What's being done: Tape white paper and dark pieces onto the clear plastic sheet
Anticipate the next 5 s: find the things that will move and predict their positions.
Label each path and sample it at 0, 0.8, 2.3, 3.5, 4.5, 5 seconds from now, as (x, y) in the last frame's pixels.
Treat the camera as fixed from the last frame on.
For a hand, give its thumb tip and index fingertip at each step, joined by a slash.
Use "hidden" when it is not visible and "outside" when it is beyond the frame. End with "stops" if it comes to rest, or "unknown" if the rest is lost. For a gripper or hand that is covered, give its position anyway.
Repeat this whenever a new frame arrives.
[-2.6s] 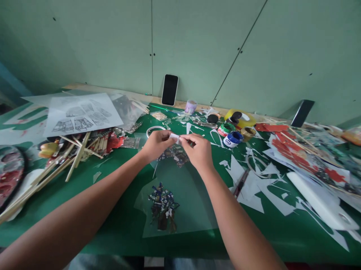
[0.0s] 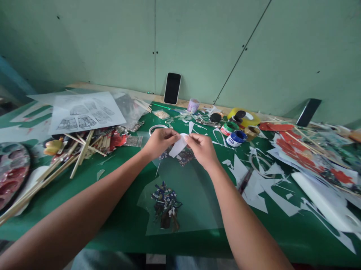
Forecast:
small patterned cutout with white back: (178, 146) (180, 144) (179, 148) (181, 139) (177, 136) (177, 137)
right hand: (183, 136)/(190, 147) (188, 133)/(186, 143) (185, 136)/(183, 141) stops

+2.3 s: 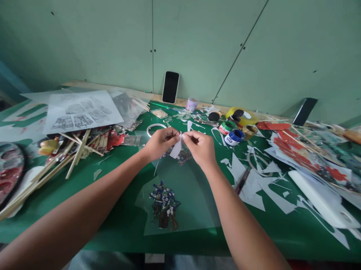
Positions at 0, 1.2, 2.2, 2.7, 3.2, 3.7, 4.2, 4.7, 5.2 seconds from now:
small patterned cutout with white back: (177, 147) (180, 138) (175, 136) (175, 136) (178, 136) (179, 140) (191, 132) (204, 125) (201, 135)
left hand: (181, 137)/(179, 140) (181, 140)/(175, 144) (181, 139)/(179, 140) (182, 139)/(179, 141) (178, 136)/(176, 138) (172, 144)/(181, 143) (166, 131)/(172, 128) (162, 128)/(166, 127) (181, 174)/(189, 164)
right hand: (184, 135)/(181, 140) (181, 138)/(181, 142) (184, 136)/(180, 139) (184, 136)/(180, 140) (205, 129)/(204, 134) (189, 131)/(189, 126) (186, 132)/(183, 131) (203, 126)/(203, 121) (203, 126)/(199, 130)

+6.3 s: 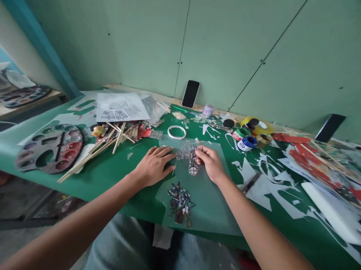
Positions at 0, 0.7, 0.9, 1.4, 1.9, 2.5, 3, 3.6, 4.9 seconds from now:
small patterned cutout with white back: (193, 160) (181, 163) (170, 158) (169, 159) (169, 160) (167, 160) (166, 158) (166, 148) (168, 139)
clear plastic sheet with dark figure: (197, 185) (200, 201) (201, 200) (201, 200) (201, 200) (201, 200) (201, 200) (200, 195) (206, 170)
left hand: (174, 165)/(177, 155) (160, 167)/(157, 161) (158, 169)/(154, 157) (156, 169)/(155, 158) (157, 168)/(160, 160) (156, 166)/(165, 160) (159, 163)/(166, 152) (170, 173)/(176, 159) (187, 191)/(191, 176)
right hand: (195, 150)/(197, 156) (180, 151)/(181, 155) (166, 146)/(169, 152) (165, 148)/(167, 153) (165, 149)/(167, 154) (172, 150)/(165, 147) (170, 181)/(163, 169) (186, 156)/(180, 153) (291, 196)/(282, 192)

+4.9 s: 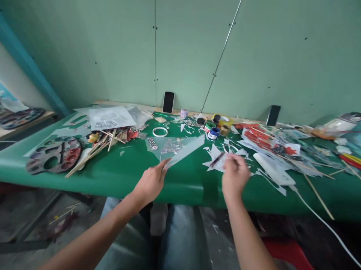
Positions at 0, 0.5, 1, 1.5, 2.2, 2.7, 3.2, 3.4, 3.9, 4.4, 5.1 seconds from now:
clear plastic sheet with dark figure: (176, 150) (172, 143) (178, 148) (182, 150) (184, 157) (185, 155) (185, 155) (185, 155) (185, 155) (185, 155) (180, 155)
metal plier stapler: (230, 147) (230, 147) (230, 147) hidden hidden hidden (234, 137) (210, 134) (187, 136) (186, 135) (229, 180)
left hand: (165, 167)/(170, 159) (159, 162)/(164, 158) (166, 166)/(168, 162) (173, 171)/(177, 164) (174, 179)/(178, 169) (176, 186)/(179, 172) (178, 180)/(180, 167) (192, 152)/(189, 138) (191, 139)/(186, 140) (192, 140)/(188, 139) (189, 180)/(191, 171)
right hand: (227, 156)/(225, 156) (178, 154)/(186, 150) (191, 152)/(188, 149) (189, 165)/(188, 175) (239, 142)/(237, 136) (234, 138)/(229, 139) (236, 126)/(234, 124) (217, 120)/(216, 115) (208, 129)/(207, 128) (204, 141)/(201, 140) (224, 173)/(219, 181)

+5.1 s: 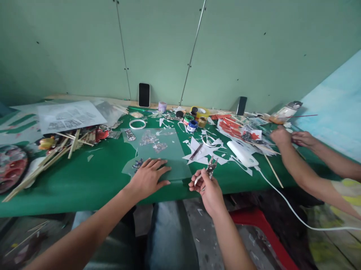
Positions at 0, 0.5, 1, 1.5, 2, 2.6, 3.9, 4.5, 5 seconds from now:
clear plastic sheet with dark figure: (158, 154) (144, 140) (149, 149) (145, 141) (146, 142) (146, 143) (150, 155) stops
metal plier stapler: (206, 173) (206, 196) (204, 207) (213, 199) (214, 150) (214, 149) (185, 150) stops
white paper with printed drawings: (71, 116) (71, 116) (71, 116) (71, 116) (71, 116) (71, 116) (62, 109) (68, 111) (68, 111)
left hand: (168, 179)/(170, 169) (137, 156)/(141, 154) (152, 171)/(152, 169) (146, 162)/(147, 159) (148, 163)/(146, 161) (145, 166)/(146, 166) (59, 131)/(64, 129) (114, 139)/(118, 136) (104, 128)/(105, 128)
right hand: (201, 168)/(197, 176) (198, 193)/(198, 201) (194, 205)/(194, 210) (207, 196)/(203, 200) (222, 141)/(218, 142) (210, 140)/(208, 147) (185, 154)/(188, 151) stops

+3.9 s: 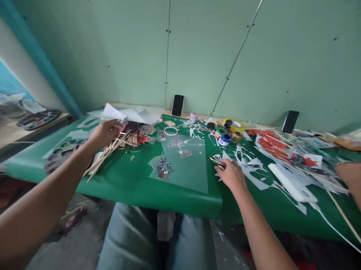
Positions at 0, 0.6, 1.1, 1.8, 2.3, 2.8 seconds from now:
left hand: (118, 131)/(120, 129) (153, 142)/(155, 140) (146, 131)/(146, 131) (121, 118)/(117, 117) (130, 132)/(124, 126) unknown

